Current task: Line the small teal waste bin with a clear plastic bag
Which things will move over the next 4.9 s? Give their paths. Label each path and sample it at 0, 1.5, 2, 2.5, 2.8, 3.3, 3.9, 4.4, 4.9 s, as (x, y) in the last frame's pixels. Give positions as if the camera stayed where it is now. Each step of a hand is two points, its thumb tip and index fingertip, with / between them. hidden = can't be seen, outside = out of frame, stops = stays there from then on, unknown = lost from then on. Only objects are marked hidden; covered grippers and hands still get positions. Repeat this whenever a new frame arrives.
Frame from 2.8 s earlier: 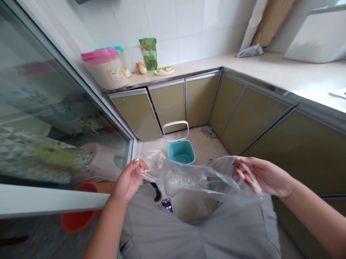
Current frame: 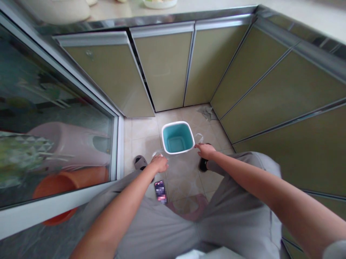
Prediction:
white hinged bin rim: (178, 137) (178, 137) (178, 137) (179, 138) (178, 138) (177, 137) (171, 112) (172, 111) (173, 114)

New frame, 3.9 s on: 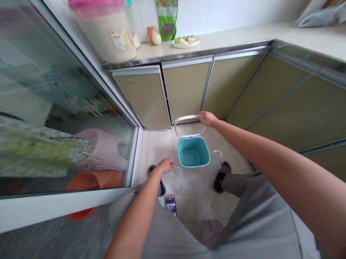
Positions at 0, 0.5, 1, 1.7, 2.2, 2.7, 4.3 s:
clear plastic bag: (196, 187) (196, 187) (196, 187) (197, 195) (204, 201) (216, 211) (203, 146)
right hand: (198, 118)/(197, 115) (201, 121)/(201, 110) (214, 154)/(215, 150) (221, 171)/(225, 178) unknown

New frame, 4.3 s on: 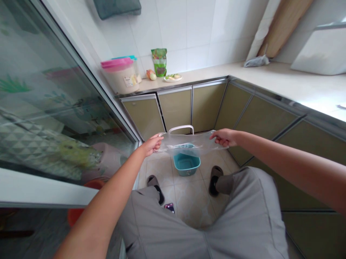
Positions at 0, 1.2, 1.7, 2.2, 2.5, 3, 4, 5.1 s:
clear plastic bag: (187, 144) (184, 152) (184, 147) (186, 152) (186, 154) stops
left hand: (165, 137)/(163, 134) (169, 142)/(172, 137) (177, 143)/(176, 143) (175, 147)/(174, 142) (179, 161)/(182, 158) (175, 165)/(177, 167) (174, 168)/(175, 169) (172, 153)/(173, 154)
right hand: (211, 136)/(211, 138) (185, 166)/(181, 158) unknown

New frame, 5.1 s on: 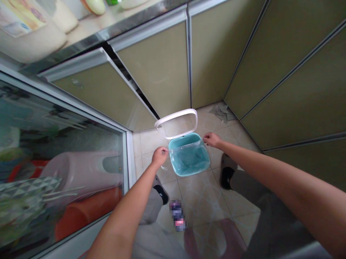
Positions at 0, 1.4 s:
left hand: (167, 151)/(168, 152) (160, 137)/(162, 139)
right hand: (204, 139)/(203, 141) (201, 129)/(198, 124)

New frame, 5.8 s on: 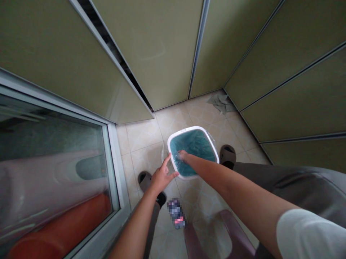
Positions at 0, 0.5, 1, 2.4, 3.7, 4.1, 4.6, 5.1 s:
white hinged bin rim: (193, 151) (193, 151) (193, 151) (193, 151) (192, 154) (193, 154) (195, 158) (185, 128)

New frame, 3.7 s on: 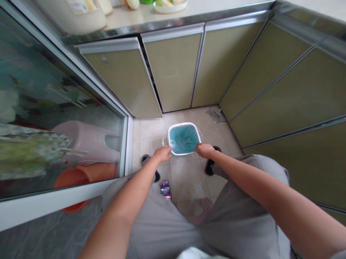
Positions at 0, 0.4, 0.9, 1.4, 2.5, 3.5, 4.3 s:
clear plastic bag: (183, 139) (183, 139) (183, 139) (183, 139) (184, 139) (192, 158) (205, 225)
white hinged bin rim: (184, 139) (184, 139) (183, 135) (179, 114) (185, 139) stops
left hand: (171, 156)/(173, 150) (168, 158)/(171, 152) (167, 159)/(169, 149) (166, 159)/(170, 149) (165, 141)/(165, 142) (137, 123)/(142, 119) (144, 145)/(147, 140)
right hand: (198, 152)/(195, 151) (198, 151)/(195, 152) (199, 141)/(196, 141) (194, 104)/(193, 104) (199, 133)/(199, 134) (228, 110)/(227, 112) (251, 140)/(247, 143)

